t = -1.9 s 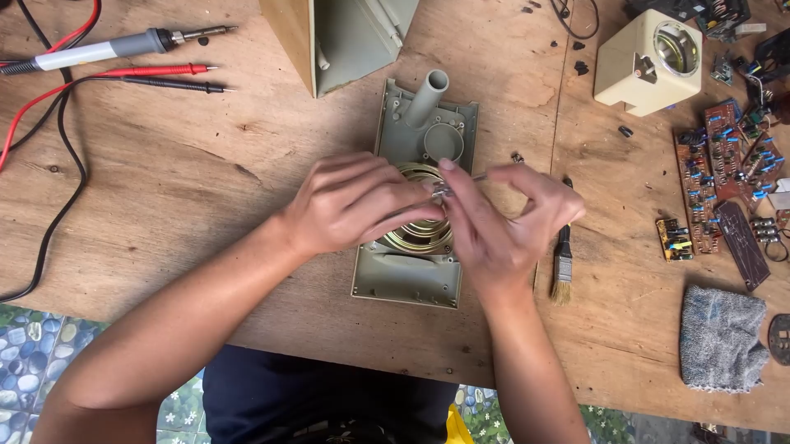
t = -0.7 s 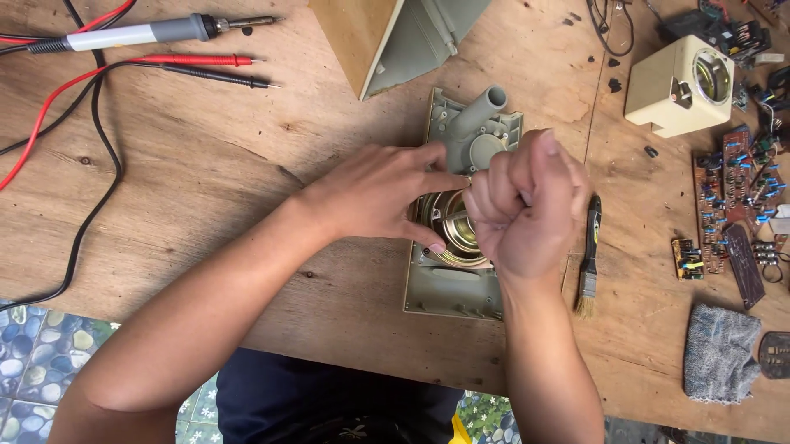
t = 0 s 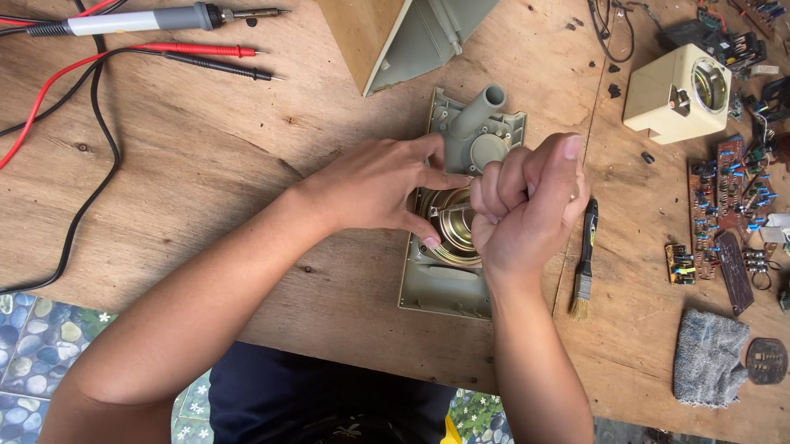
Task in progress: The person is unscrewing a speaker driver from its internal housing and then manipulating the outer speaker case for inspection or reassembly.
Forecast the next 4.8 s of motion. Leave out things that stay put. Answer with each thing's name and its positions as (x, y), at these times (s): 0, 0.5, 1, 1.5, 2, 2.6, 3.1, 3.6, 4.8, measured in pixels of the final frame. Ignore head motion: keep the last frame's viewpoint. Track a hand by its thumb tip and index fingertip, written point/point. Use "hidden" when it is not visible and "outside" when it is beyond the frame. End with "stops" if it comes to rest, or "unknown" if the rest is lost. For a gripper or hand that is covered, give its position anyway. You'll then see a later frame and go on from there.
screwdriver with brass-capped handle: (459, 208) (471, 203) (567, 172) (551, 179) (562, 179) (558, 189) (565, 187) (519, 212) (705, 245)
left hand: (439, 256)/(458, 184) (437, 255)/(461, 187) (434, 251)/(458, 188) (435, 252)/(456, 191) (438, 246)/(464, 190) (429, 243)/(471, 191) (429, 244)/(470, 187) (428, 243)/(464, 200) (440, 257)/(472, 184)
right hand: (577, 144)/(535, 194) (604, 130)/(555, 182) (574, 125)/(535, 180) (555, 127)/(518, 181) (570, 135)/(531, 182) (560, 144)/(533, 194) (573, 144)/(537, 194) (495, 177)/(483, 207) outside/(764, 283)

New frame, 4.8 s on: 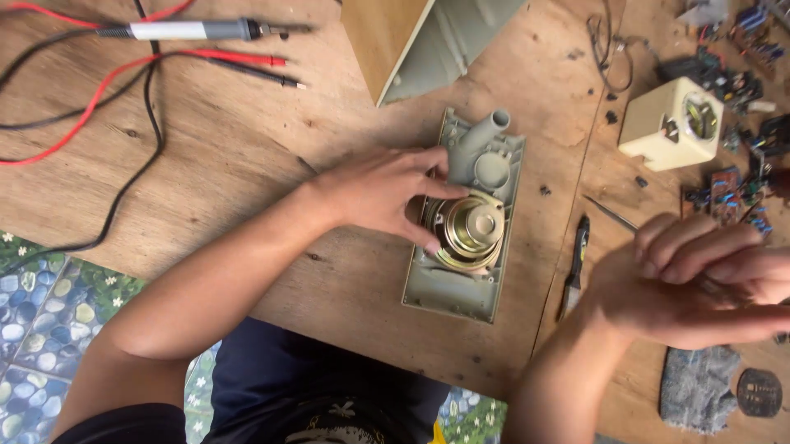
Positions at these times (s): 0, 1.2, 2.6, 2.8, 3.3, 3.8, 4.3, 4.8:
screwdriver with brass-capped handle: (667, 250) (503, 260) stops
left hand: (436, 256)/(470, 193) (428, 231)/(429, 221) (439, 226)/(436, 217) (434, 225)/(433, 216) stops
right hand: (785, 328)/(717, 286) (460, 248)/(494, 228) (455, 254)/(487, 213) stops

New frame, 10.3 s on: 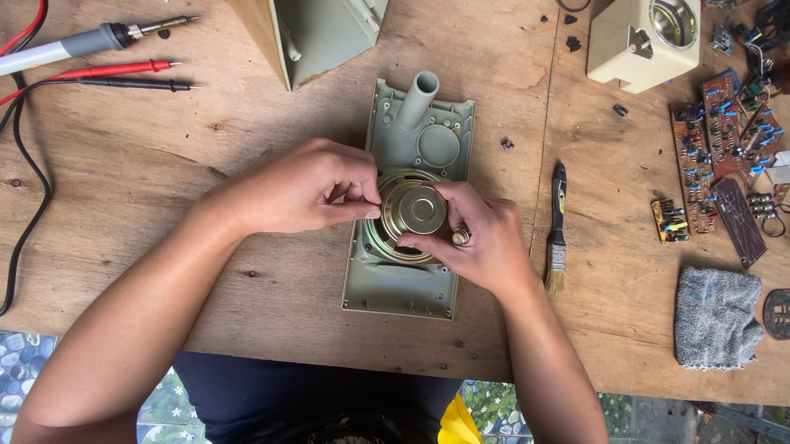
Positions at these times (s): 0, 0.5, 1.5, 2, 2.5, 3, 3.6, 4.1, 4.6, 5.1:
screwdriver with brass-capped handle: (460, 237) (460, 237) (462, 234) (501, 234) (492, 234) (465, 237) (472, 235) (476, 235) (469, 234) (466, 237)
left hand: (371, 210)/(368, 211) (371, 210)/(368, 211) (374, 219)/(372, 213) (370, 208)/(369, 208) (359, 206)/(358, 208) (354, 206)/(355, 210) (356, 205)/(369, 213) (358, 206)/(372, 212) (355, 208)/(372, 206) (344, 202)/(357, 199)
right hand: (405, 237)/(425, 190) (404, 236)/(424, 189) (405, 244)/(430, 181) (446, 235)/(468, 177) (443, 210)/(456, 180) (408, 238)/(431, 187) (414, 234)/(437, 190) (417, 234)/(438, 190) (413, 235)/(437, 193) (410, 241)/(435, 199)

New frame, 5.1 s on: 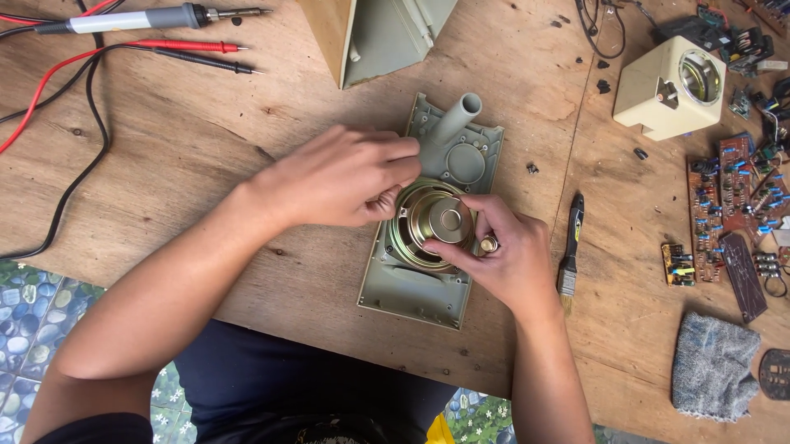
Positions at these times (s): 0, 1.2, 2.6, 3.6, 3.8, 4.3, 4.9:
left hand: (379, 193)/(391, 193) (377, 208)/(396, 199) (384, 203)/(366, 214) (383, 185)/(381, 186) (380, 210)/(386, 209) (388, 215)/(388, 211) (392, 211)/(394, 209)

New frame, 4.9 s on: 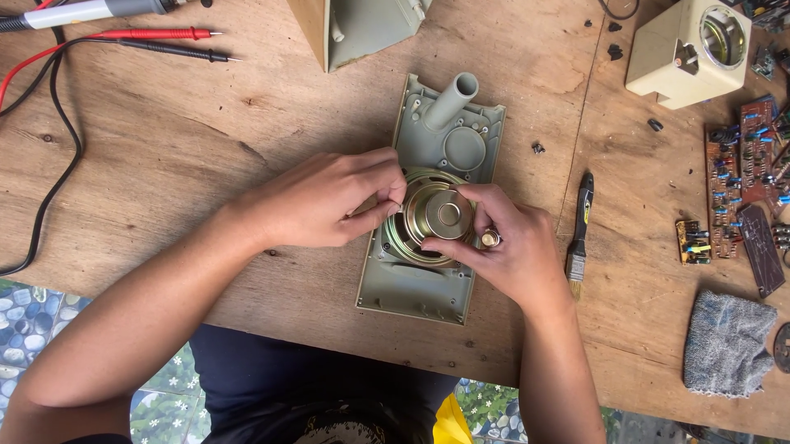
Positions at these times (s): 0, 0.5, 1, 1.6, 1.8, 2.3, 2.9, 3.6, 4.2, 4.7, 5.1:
left hand: (388, 208)/(390, 206) (389, 200)/(390, 200) (388, 205)/(383, 208) (378, 197)/(386, 195) (383, 201)/(391, 204) (386, 196)/(391, 204) (382, 200)/(386, 199) (383, 194)/(383, 196) (378, 202)/(383, 199) (378, 194)/(385, 191) (381, 201)/(385, 198)

